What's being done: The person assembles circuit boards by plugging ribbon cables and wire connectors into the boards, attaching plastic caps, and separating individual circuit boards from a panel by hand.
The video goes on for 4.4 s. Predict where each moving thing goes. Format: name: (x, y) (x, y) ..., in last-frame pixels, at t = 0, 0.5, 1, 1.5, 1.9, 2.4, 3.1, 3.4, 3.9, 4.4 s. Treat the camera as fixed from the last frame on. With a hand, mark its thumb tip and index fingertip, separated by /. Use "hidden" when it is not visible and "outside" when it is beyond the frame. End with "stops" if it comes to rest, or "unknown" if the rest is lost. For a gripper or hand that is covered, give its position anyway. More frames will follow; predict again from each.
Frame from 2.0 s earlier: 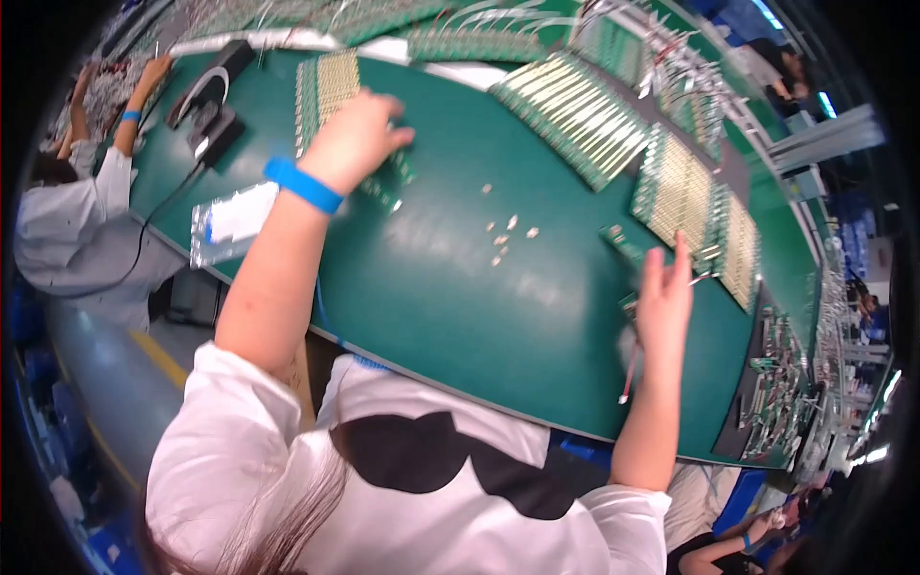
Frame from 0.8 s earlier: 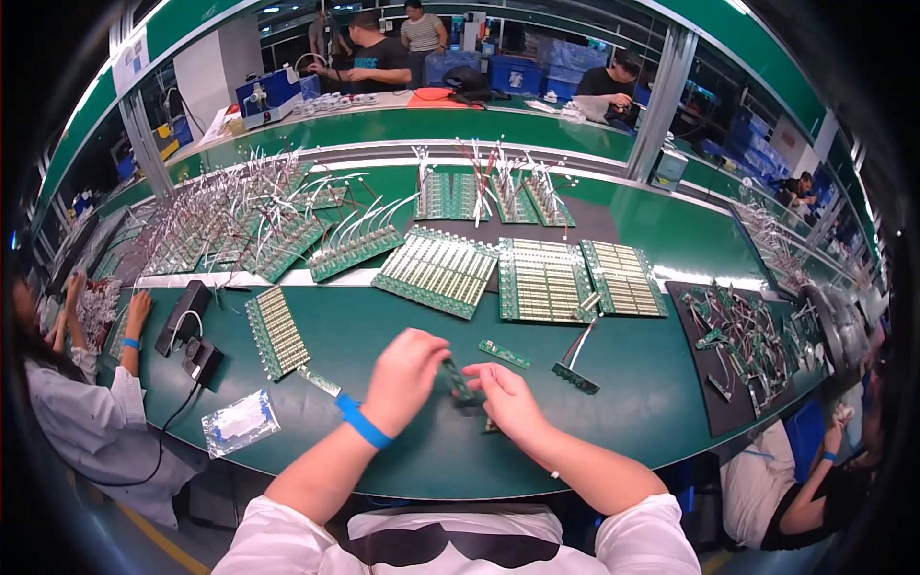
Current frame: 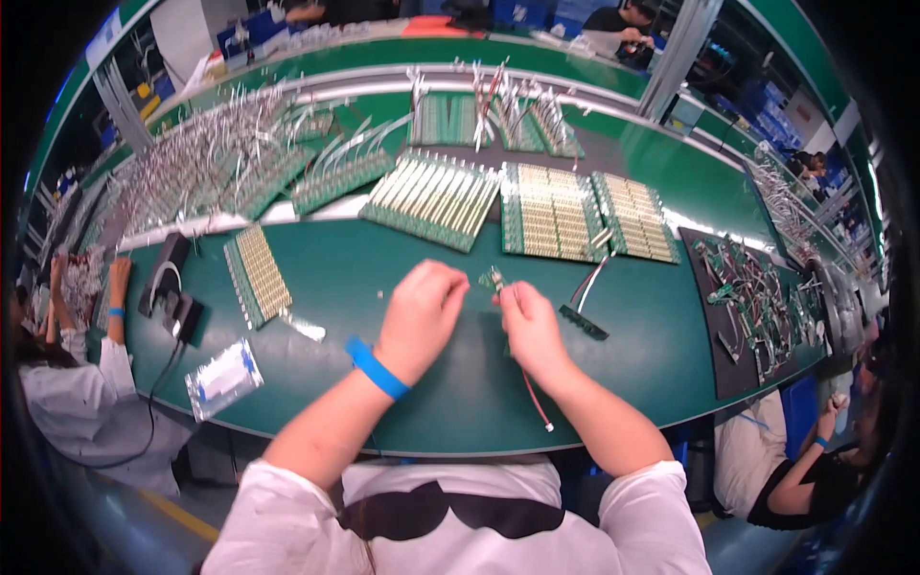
narrow green circuit board with white socket: (497, 287) (490, 328) (471, 391) (470, 397) (468, 396) (474, 366) (470, 334) stops
green circuit board with ribbon cable and red-black wire: (513, 352) (511, 383) (506, 408) (509, 416) (511, 418) (512, 397) (501, 353) (508, 320) (515, 340) (522, 360)
left hand: (463, 286)/(460, 282) (435, 314)/(448, 288) (442, 387)/(456, 375) (445, 396)/(453, 391) (440, 399)/(447, 388) (453, 370)/(466, 351) (445, 336)/(455, 322) (446, 339)/(456, 325) (446, 342)/(456, 326) (450, 354)/(457, 330)
right hand: (503, 289)/(495, 303) (496, 322)/(483, 341) (471, 368)/(469, 385) (469, 380)/(469, 396) (466, 382)/(468, 402) (472, 362)/(472, 380) (492, 333)/(485, 325) (489, 338)/(475, 321) (491, 332)/(482, 325) (479, 339)/(483, 339)

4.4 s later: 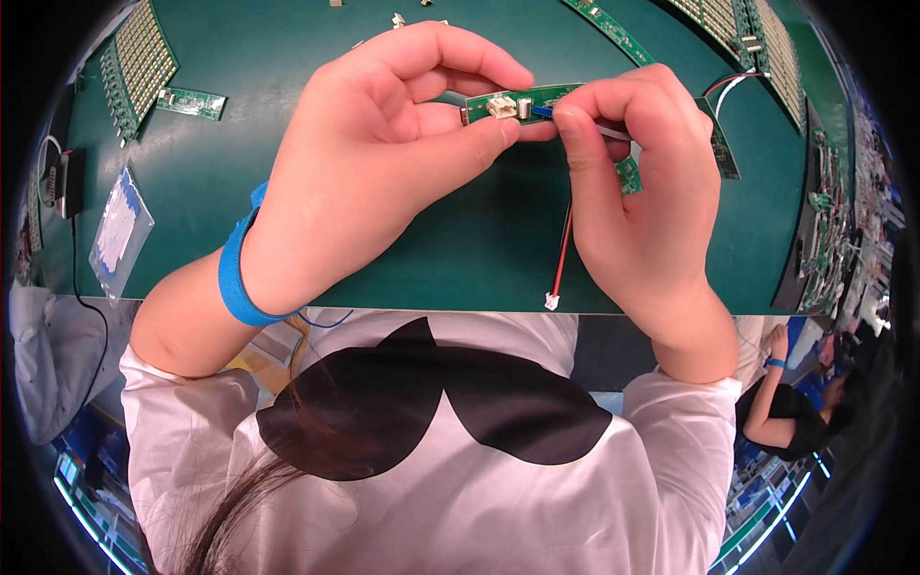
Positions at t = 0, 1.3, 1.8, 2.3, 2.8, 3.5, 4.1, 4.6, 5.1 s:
narrow green circuit board with white socket: (540, 105) (541, 119) (531, 125) (531, 120) (534, 115) (545, 137) (544, 144) (558, 122) (548, 116)
left hand: (493, 132)/(516, 78) (501, 138)/(502, 68) (494, 148)/(489, 73) (499, 137)/(487, 57) (502, 135)/(486, 54) (496, 151)/(482, 55) (499, 155)/(499, 56) (528, 130)/(553, 101) (525, 117)/(543, 101)
right hand: (565, 110)/(579, 114) (561, 121)/(568, 126) (556, 124)/(561, 126) (548, 122)/(565, 123) (550, 121)/(565, 127) (549, 148)/(550, 138) (536, 146)/(557, 163) (552, 125)/(569, 145) (548, 122)/(563, 146)

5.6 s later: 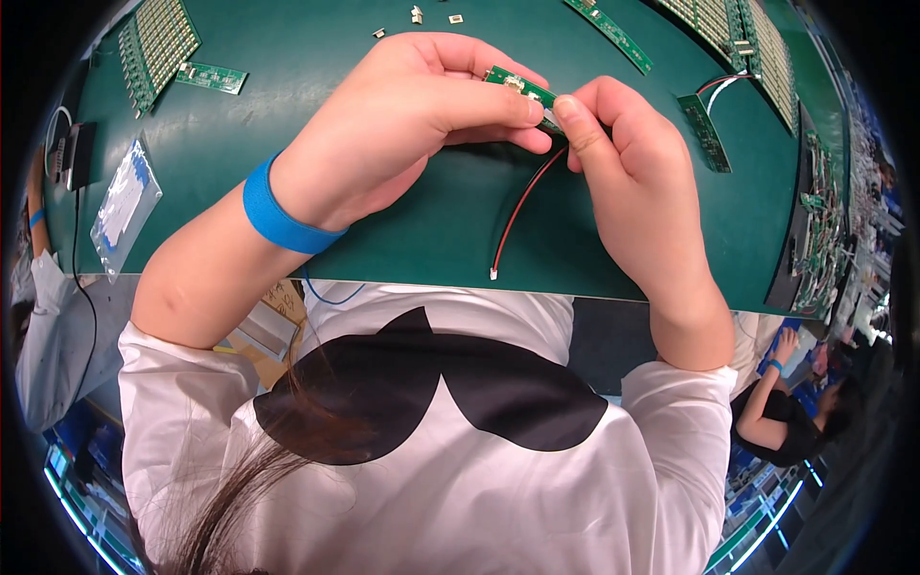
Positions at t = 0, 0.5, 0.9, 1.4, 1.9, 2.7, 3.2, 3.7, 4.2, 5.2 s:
narrow green circuit board with white socket: (546, 103) (557, 109) (579, 125) (585, 114) (575, 102) (573, 113) (568, 125) (563, 129) (560, 123) (559, 78)
green circuit board with ribbon cable and red-black wire: hidden hidden (583, 181) (619, 186) (614, 194) (625, 170) (595, 91) (593, 97) (589, 97) (613, 188)
left hand: (527, 101)/(543, 93) (536, 117)/(548, 85) (516, 137)/(552, 80) (523, 127)/(550, 76) (514, 112)/(538, 66) (521, 129)/(540, 81) (512, 137)/(536, 92) (515, 144)/(537, 101) (508, 135)/(538, 98) (542, 89)/(566, 51)
right hand: (559, 112)/(570, 125) (565, 121)/(571, 127) (592, 133)/(589, 151) (617, 139)/(612, 102) (629, 155)/(634, 73) (634, 124)/(642, 88) (583, 146)/(574, 133) (571, 146)/(571, 145) (561, 133)/(564, 136) (568, 108)/(569, 114)

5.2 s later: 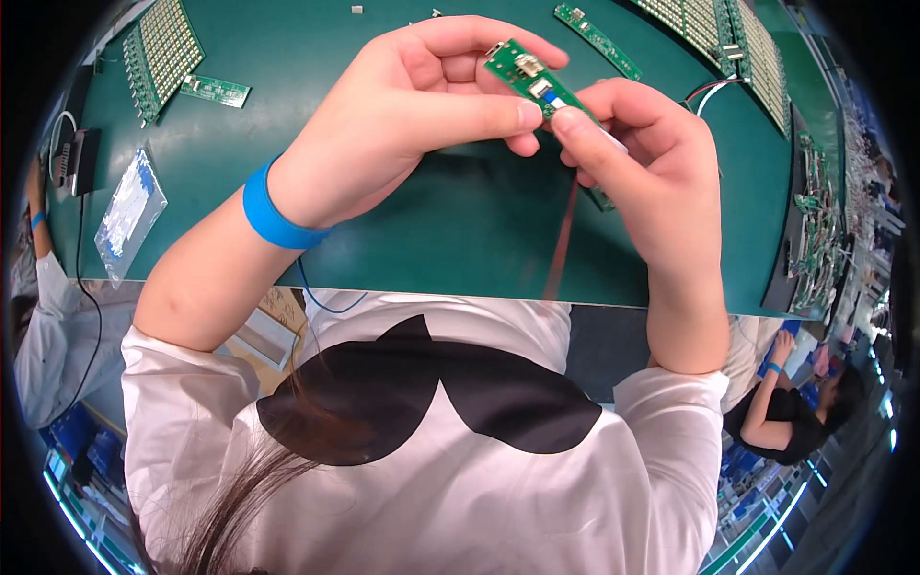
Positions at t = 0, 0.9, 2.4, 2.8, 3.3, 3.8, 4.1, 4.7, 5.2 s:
narrow green circuit board with white socket: (546, 92) (509, 56) (527, 79) (537, 102) (541, 114) (537, 130) (525, 128) (745, 238) hidden
green circuit board with ribbon cable and red-black wire: (601, 197) (600, 129) (600, 106) (576, 121) (663, 89) (641, 83) (634, 60) (736, 238) hidden
left hand: (529, 104)/(553, 65) (489, 89)/(538, 16) (508, 103)/(549, 39) (504, 150)/(552, 77) (499, 158)/(558, 90) (489, 168)/(550, 101) (490, 159)/(546, 97) (483, 79)/(514, 37) unknown
right hand: (555, 121)/(557, 126) (609, 54)/(604, 91) (743, 84)/(711, 74) (605, 107)/(589, 94) (600, 140)/(586, 100) (571, 149)/(577, 124) (563, 146)/(567, 134) (832, 184)/(813, 174) (801, 303)/(799, 297)

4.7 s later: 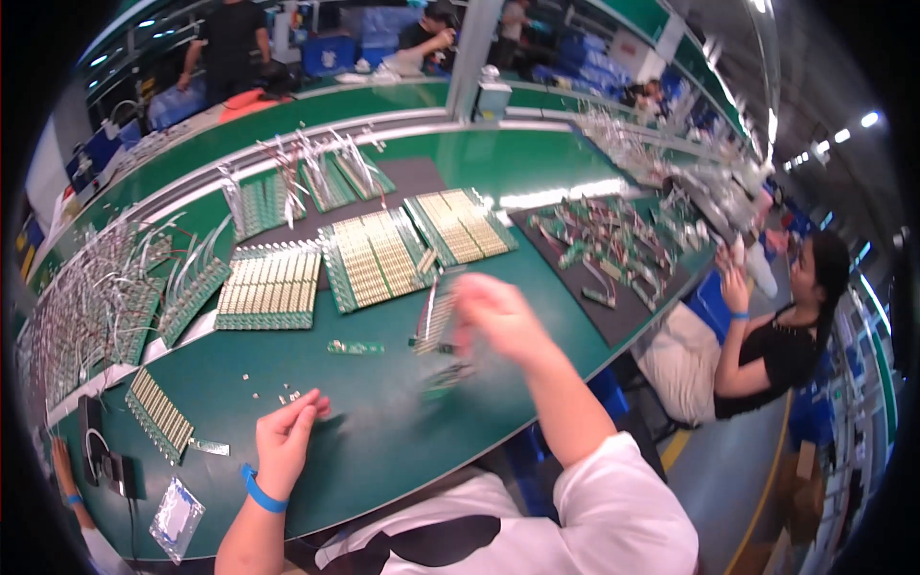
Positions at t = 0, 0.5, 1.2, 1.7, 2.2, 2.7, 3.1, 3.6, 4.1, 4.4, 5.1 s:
narrow green circuit board with white socket: (208, 447) (208, 447) (208, 447) (220, 440) (254, 438) (282, 442) (297, 438) (327, 421) (342, 461) (360, 478) (345, 441)
right hand: (465, 296)/(459, 304) (668, 286)/(662, 286) (646, 265)/(666, 291) (333, 371)/(335, 344) (267, 451)/(258, 423) (286, 453)/(288, 446) (299, 446)/(315, 446) (327, 417)/(324, 437) (333, 452)/(336, 476) (356, 472)/(363, 492) (414, 319)/(433, 328)

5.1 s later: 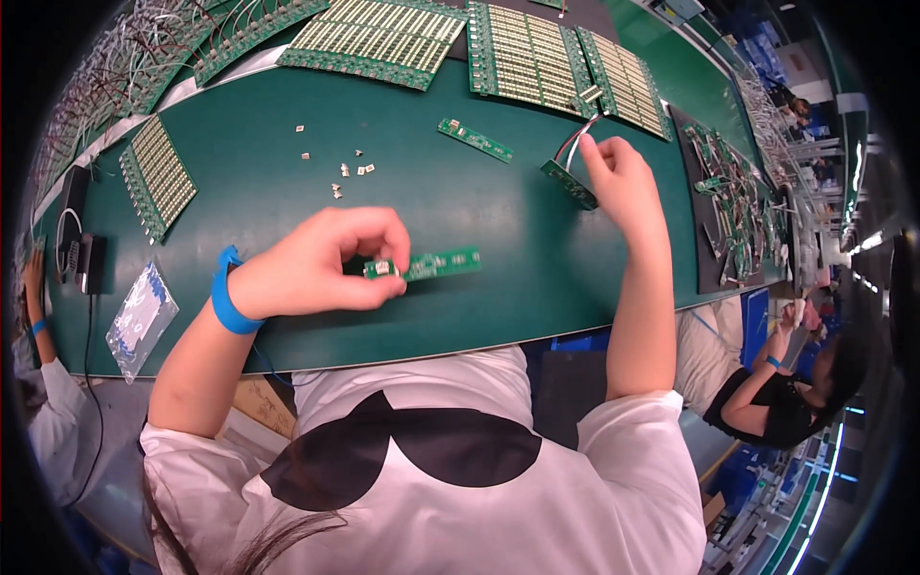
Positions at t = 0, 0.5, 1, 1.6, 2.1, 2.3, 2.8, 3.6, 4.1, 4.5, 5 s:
narrow green circuit board with white socket: (424, 266) (417, 186) (372, 175) (396, 201) (363, 161) (362, 162) (407, 335) (405, 241) (404, 227) stops
green circuit board with ribbon cable and red-black wire: (569, 184) (572, 180) (451, 208) (462, 231) (482, 175) (464, 187) (440, 206) (412, 223) (420, 228) (422, 232) (424, 236)
left hand: (394, 293)/(395, 278) (394, 218)/(391, 202) (355, 211)/(358, 186) (375, 232)/(388, 195) (341, 187)/(351, 157) (338, 187)/(347, 157) (369, 340)/(424, 277) (371, 261)/(393, 219) (385, 243)/(404, 212) stops
right hand: (567, 147)/(574, 168) (573, 154)/(580, 156) (469, 137)/(450, 143) (436, 202)/(429, 203) (539, 128)/(545, 124) (512, 136)/(529, 147) (510, 148)/(502, 145) (456, 204)/(451, 194) (438, 225)/(440, 222) (435, 229)/(435, 222) (430, 230)/(427, 222)

